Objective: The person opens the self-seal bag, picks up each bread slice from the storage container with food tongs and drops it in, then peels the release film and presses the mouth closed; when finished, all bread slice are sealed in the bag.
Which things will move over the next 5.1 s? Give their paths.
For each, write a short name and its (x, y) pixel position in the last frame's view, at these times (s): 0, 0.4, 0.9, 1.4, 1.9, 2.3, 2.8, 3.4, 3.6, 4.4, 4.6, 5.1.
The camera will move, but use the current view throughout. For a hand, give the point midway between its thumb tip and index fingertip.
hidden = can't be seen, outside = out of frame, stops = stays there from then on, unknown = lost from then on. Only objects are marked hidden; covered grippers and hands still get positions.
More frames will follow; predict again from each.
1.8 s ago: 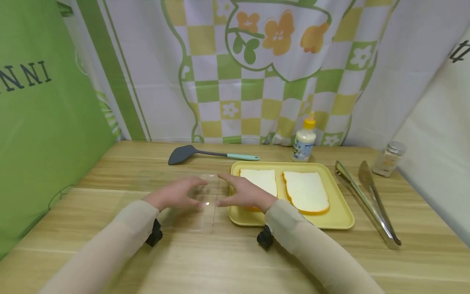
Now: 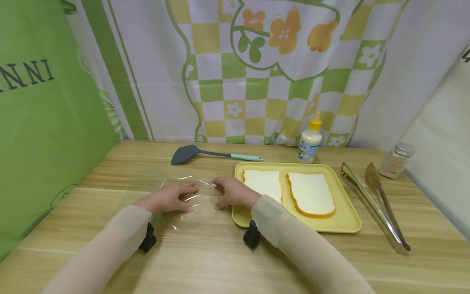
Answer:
clear plastic self-seal bag: (176, 204) (177, 204) (179, 200) (179, 196) (182, 197) stops
metal food tongs: (377, 206) (377, 206) (377, 206) (377, 206) (377, 206) (377, 206) (377, 206) (377, 206) (376, 206) (370, 190) (360, 187) (330, 190)
left hand: (200, 197) (201, 201) (192, 184) (183, 174) (193, 184) (197, 186) stops
right hand: (217, 194) (217, 195) (218, 195) (217, 195) (229, 182) (284, 175) (369, 187) (384, 203) (380, 204) (373, 191) (362, 190) (334, 192)

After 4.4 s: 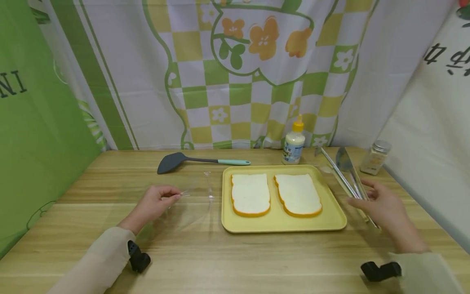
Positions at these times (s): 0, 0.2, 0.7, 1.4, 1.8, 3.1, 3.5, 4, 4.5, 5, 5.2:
metal food tongs: (351, 186) (342, 184) (314, 189) (293, 199) (291, 198) (245, 200) (245, 211) (265, 204) (282, 194) (280, 191) (282, 189)
white bread slice with orange crust: (250, 194) (250, 194) (250, 194) (250, 194) (250, 194) (229, 183) (223, 182) (236, 181) (247, 180) (249, 177) (253, 173)
right hand: (355, 187) (345, 187) (319, 191) (299, 201) (295, 199) (254, 203) (256, 219) (274, 212) (295, 204) (294, 200) (296, 199)

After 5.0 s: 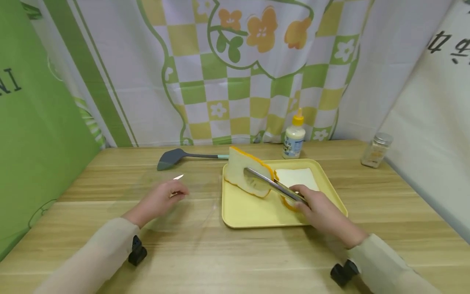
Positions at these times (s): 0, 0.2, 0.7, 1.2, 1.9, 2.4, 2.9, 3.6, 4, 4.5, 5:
clear plastic self-seal bag: (172, 201) (172, 203) (173, 207) (175, 205) (182, 206) (188, 207) (192, 210) (202, 204) (204, 198) stops
metal food tongs: (280, 187) (283, 185) (287, 218) (281, 233) (275, 230) (263, 232) (252, 226) (243, 220) (239, 220) stops
white bread slice with orange crust: (249, 172) (253, 169) (238, 194) (229, 212) (225, 208) (214, 214) (209, 207) (200, 194) (197, 193) (195, 193) (191, 197)
left hand: (190, 196) (192, 197) (191, 201) (194, 195) (205, 200) (209, 196) (216, 202) (222, 197) (230, 198) (223, 193) (225, 194)
right hand: (294, 195) (296, 194) (294, 222) (286, 235) (280, 232) (267, 233) (257, 228) (247, 222) (242, 222) (240, 222) (238, 222)

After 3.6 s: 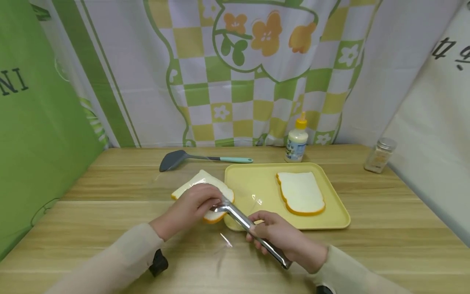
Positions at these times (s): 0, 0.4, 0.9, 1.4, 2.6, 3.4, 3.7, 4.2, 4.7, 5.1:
clear plastic self-seal bag: (204, 206) (206, 200) (206, 200) (207, 203) (215, 206) (218, 208) (219, 209) (220, 209) (221, 208) (217, 201)
white bread slice with orange crust: (203, 196) (199, 195) (198, 195) (193, 199) (201, 196) (199, 192) (200, 190) (200, 190) (200, 192) (206, 193)
left hand: (225, 199) (233, 201) (226, 195) (227, 196) (222, 193) (222, 198) (219, 208) (221, 201) (220, 200) (210, 193)
right hand: (250, 225) (244, 225) (243, 224) (240, 225) (240, 223) (240, 220) (240, 220) (241, 222) (242, 222) (248, 220)

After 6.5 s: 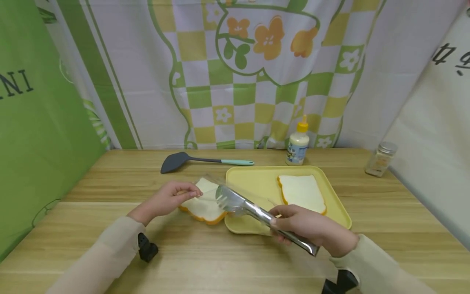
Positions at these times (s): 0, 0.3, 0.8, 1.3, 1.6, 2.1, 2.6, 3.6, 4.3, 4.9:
metal food tongs: (264, 217) (284, 216) (314, 207) (347, 194) (356, 194) (359, 197) (351, 197) (318, 186) (306, 210) (317, 193)
white bread slice with orange crust: (302, 195) (302, 195) (302, 195) (302, 195) (302, 195) (302, 195) (302, 195) (291, 188) (288, 182) (292, 173)
left hand: (204, 194) (201, 188) (197, 181) (199, 183) (199, 185) (200, 186) (200, 188) (200, 189) (203, 190) (205, 189)
right hand: (270, 220) (289, 217) (323, 210) (355, 198) (363, 198) (366, 201) (356, 202) (327, 193) (316, 216) (331, 205)

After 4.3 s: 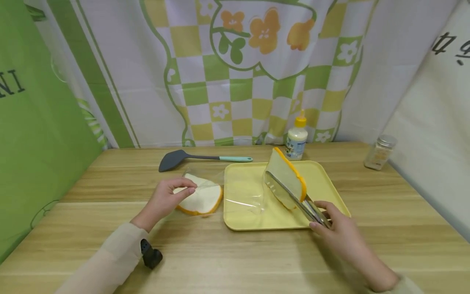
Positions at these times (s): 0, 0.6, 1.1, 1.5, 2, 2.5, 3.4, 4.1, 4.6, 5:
metal food tongs: (305, 206) (315, 188) (327, 202) (321, 231) (316, 243) (316, 241) (308, 224) (296, 229) (296, 228) (282, 216)
white bread slice with orange crust: (286, 178) (290, 169) (285, 179) (273, 206) (270, 221) (268, 217) (264, 202) (251, 211) (251, 210) (237, 204)
left hand: (200, 188) (202, 187) (202, 187) (204, 190) (209, 194) (207, 190) (205, 191) (238, 202) (230, 191) (230, 191)
right hand: (314, 212) (329, 201) (338, 210) (330, 235) (328, 251) (321, 244) (316, 228) (304, 233) (300, 233) (287, 219)

